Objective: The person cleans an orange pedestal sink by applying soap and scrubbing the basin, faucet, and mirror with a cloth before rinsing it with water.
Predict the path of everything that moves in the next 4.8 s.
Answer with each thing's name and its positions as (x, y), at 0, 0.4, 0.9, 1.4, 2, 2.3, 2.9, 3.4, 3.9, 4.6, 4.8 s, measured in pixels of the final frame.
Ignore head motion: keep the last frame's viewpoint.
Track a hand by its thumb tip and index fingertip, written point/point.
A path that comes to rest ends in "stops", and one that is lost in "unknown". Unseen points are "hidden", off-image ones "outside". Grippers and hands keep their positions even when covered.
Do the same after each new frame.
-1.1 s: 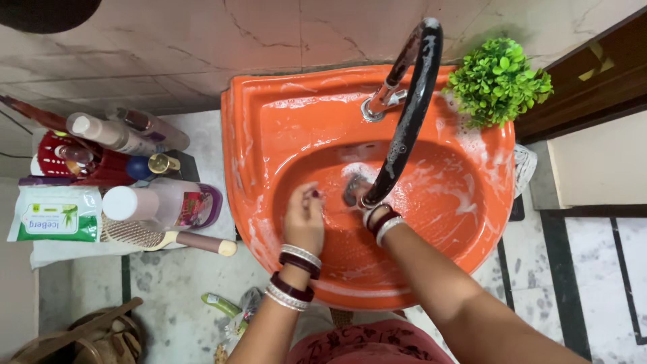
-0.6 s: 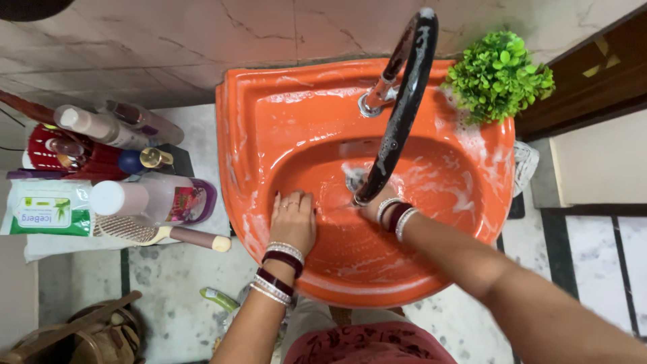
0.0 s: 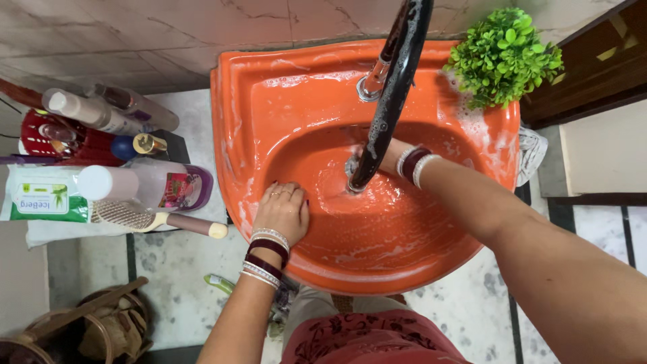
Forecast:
grey scrubbing pad: (355, 164) (371, 166) (392, 168) (323, 201) (346, 161) (357, 164) (354, 170) (355, 167) (355, 171) stops
left hand: (304, 204)/(301, 193) (301, 201)/(300, 192) (302, 200)/(302, 192) (304, 199)/(302, 192) (302, 202)/(300, 198) (303, 199)/(300, 195) (301, 198)/(299, 197) (309, 192)/(307, 192) (365, 163)/(370, 163) (316, 174)/(331, 181) (307, 174)/(323, 178)
right hand: (362, 167)/(357, 163) (356, 178)/(354, 171) (385, 177)/(383, 161) (331, 197)/(323, 183) (347, 182)/(343, 175) (353, 175)/(356, 172) (350, 173)/(352, 166) (352, 165)/(352, 166) (345, 168)/(347, 163) (351, 187)/(350, 178) (355, 179)/(350, 173)

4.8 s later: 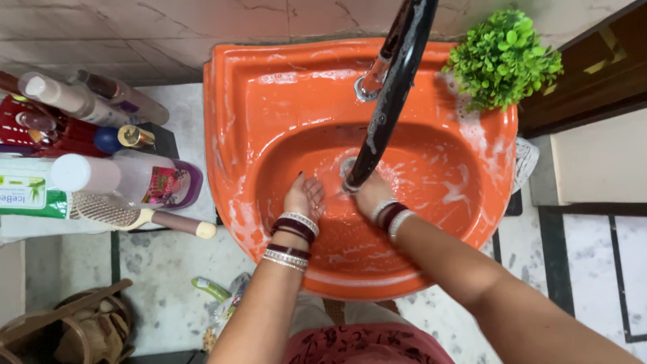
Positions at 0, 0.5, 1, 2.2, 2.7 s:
grey scrubbing pad: (347, 172) (344, 165) (341, 157) hidden (307, 105)
left hand: (300, 170)/(316, 175) (300, 166)/(318, 168) (288, 169)/(302, 166) (338, 166)/(344, 171) (291, 167)/(306, 162)
right hand: (348, 178)/(344, 171) (346, 167)/(346, 166) (332, 178)/(330, 157) (400, 151)/(374, 146) (329, 150)/(294, 132)

